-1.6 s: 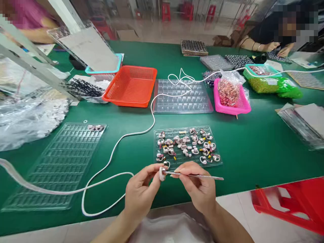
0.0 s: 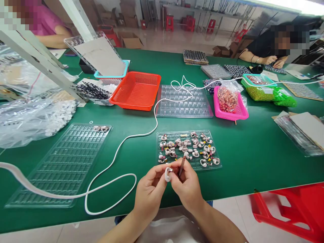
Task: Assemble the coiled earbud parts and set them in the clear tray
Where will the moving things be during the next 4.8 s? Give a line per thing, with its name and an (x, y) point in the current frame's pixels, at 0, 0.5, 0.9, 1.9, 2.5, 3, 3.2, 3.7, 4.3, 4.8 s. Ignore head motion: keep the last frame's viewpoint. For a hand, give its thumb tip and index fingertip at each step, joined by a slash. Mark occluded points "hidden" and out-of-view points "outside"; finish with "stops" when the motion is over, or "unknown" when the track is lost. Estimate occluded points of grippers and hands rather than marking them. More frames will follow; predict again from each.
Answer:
white ear-hook earbud with wired yellow battery: (168, 174) (170, 177) (170, 180) (162, 170) (163, 176) (164, 176) (164, 176) (165, 176) (167, 174) (164, 170)
metal tweezers: (181, 169) (182, 169) (183, 170) (200, 179) (203, 180) (195, 176) (196, 175) (192, 171) (192, 167) (193, 170)
left hand: (170, 173)/(171, 168) (169, 176)/(173, 167) (169, 179)/(174, 170) (165, 167)/(168, 165) (163, 173)/(165, 168) (163, 175)/(165, 168) (163, 173)/(166, 167) (163, 174)/(167, 167) (168, 171)/(170, 168) (166, 166)/(168, 164)
right hand: (168, 173)/(169, 168) (169, 175)/(173, 172) (170, 178)/(175, 175) (193, 180)/(179, 181) (193, 182)/(193, 175) (185, 180)/(184, 174) (185, 178)/(186, 173) (183, 175)/(183, 170) (186, 168)/(186, 167) (184, 173)/(183, 169)

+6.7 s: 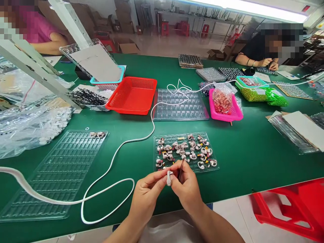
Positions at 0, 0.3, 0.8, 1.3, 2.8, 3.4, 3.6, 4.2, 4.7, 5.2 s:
white ear-hook earbud with wired yellow battery: (169, 178) (168, 182) (169, 190) (168, 178) (168, 173) (168, 174) (168, 176) (169, 175) (166, 173) (167, 176)
metal tweezers: (181, 171) (181, 173) (181, 178) (179, 172) (177, 188) (175, 187) (173, 190) (175, 191) (183, 178) (180, 172)
left hand: (167, 177)/(168, 170) (167, 181)/(167, 171) (168, 188)/(171, 182) (168, 176)/(170, 170) (168, 172)/(172, 168) (168, 177)/(171, 171) (169, 178)/(172, 173) (170, 176)/(172, 173) (169, 171)/(170, 170) (168, 173)/(170, 170)
right hand: (169, 175)/(171, 172) (169, 179)/(173, 177) (169, 187)/(174, 184) (166, 179)/(171, 177) (175, 181)/(166, 178) (174, 182)/(167, 180) (173, 184)/(168, 180) (174, 184)/(169, 180) (173, 179)/(172, 175) (169, 177)/(171, 176)

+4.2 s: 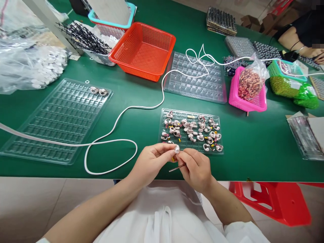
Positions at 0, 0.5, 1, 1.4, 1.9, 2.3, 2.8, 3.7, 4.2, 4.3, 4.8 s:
white ear-hook earbud with wired yellow battery: (176, 150) (173, 148) (174, 151) (175, 155) (174, 160) (176, 168) (177, 154) (171, 148) (173, 151) (172, 151) (174, 154)
metal tweezers: (180, 166) (190, 156) (188, 150) (190, 150) (190, 153) (193, 164) (189, 148) (198, 153) (184, 161) (183, 165) (184, 175)
left hand: (178, 151)/(180, 149) (178, 146)/(178, 145) (177, 148)/(178, 145) (173, 154)/(176, 149) (172, 159)/(174, 154) (173, 166)/(177, 160) (180, 153)/(181, 146) (178, 145)/(176, 147) (176, 148)/(176, 147) (176, 148)/(175, 147) (178, 152)/(176, 149)
right hand: (180, 159)/(175, 155) (179, 155)/(178, 150) (175, 152)/(177, 152) (175, 153)/(179, 153) (175, 157)/(181, 157) (178, 163)/(184, 163) (175, 151)/(181, 150) (192, 151)/(183, 151) (181, 156)/(176, 148) (180, 157)/(175, 150) (184, 163)/(178, 156)

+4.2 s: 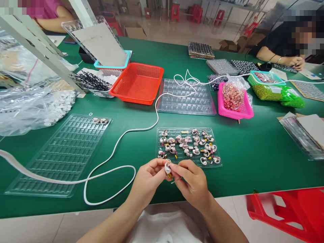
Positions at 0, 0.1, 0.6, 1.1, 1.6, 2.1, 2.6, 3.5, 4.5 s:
metal tweezers: (179, 178) (178, 183) (179, 194) (182, 194) (188, 177) (196, 171) (200, 169) (195, 170) (194, 167)
left hand: (171, 166)/(171, 165) (171, 166)/(170, 165) (172, 169)/(171, 166) (173, 169)/(172, 167) (176, 170)/(176, 164) (171, 166)/(171, 165) (167, 166)/(169, 164) (166, 170)/(171, 168) (166, 170)/(171, 169)
right hand: (176, 173)/(169, 166) (176, 175)/(169, 169) (180, 181)/(172, 174) (181, 180)/(174, 174) (179, 173)/(177, 169) (201, 166)/(187, 168) (200, 172)/(194, 167) (191, 172)/(187, 168) (191, 170)/(186, 168)

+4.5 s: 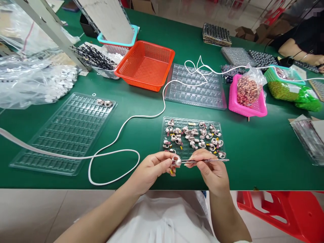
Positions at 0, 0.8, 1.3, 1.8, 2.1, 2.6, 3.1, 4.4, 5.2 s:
white ear-hook earbud with wired yellow battery: (176, 161) (176, 163) (175, 157) (180, 160) (179, 162) (179, 166) (179, 166) (175, 171) (175, 166)
metal tweezers: (204, 161) (204, 159) (204, 168) (193, 175) (195, 177) (199, 171) (196, 172) (193, 164) (194, 162)
left hand: (173, 160)/(178, 160) (175, 158)/(180, 158) (174, 152)/(178, 153) (179, 158)/(181, 157) (179, 159)/(181, 156) (181, 164)/(182, 160) (183, 169)/(185, 163) (180, 167)/(186, 165) (177, 163)/(179, 158)
right hand: (199, 163)/(195, 160) (201, 161)/(196, 158) (195, 166)/(188, 160) (183, 169)/(178, 165) (185, 173)/(180, 173) (187, 168)/(187, 170) (186, 170)/(185, 170) (180, 172)/(179, 168) (181, 169)/(181, 164)

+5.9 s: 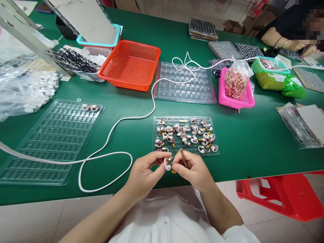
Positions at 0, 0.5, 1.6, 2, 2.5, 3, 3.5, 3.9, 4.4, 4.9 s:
metal tweezers: (184, 159) (185, 160) (181, 167) (180, 165) (179, 163) (180, 159) (179, 154) (179, 155) (178, 157) (178, 164)
left hand: (168, 162)/(172, 157) (169, 163)/(175, 161) (172, 161)/(170, 161) (170, 163)/(171, 162) (170, 171)/(171, 168) (172, 163)/(168, 160) (166, 163)/(169, 160) (165, 163)/(169, 160) (165, 164)/(169, 162) (164, 162)/(167, 159)
right hand: (173, 166)/(174, 168) (174, 166)/(174, 169) (171, 168)/(166, 166) (172, 167)/(166, 166) (172, 170)/(169, 171) (172, 166)/(172, 168) (171, 160)/(173, 164) (170, 159)/(171, 163) (170, 161)/(172, 166) (171, 165)/(166, 166)

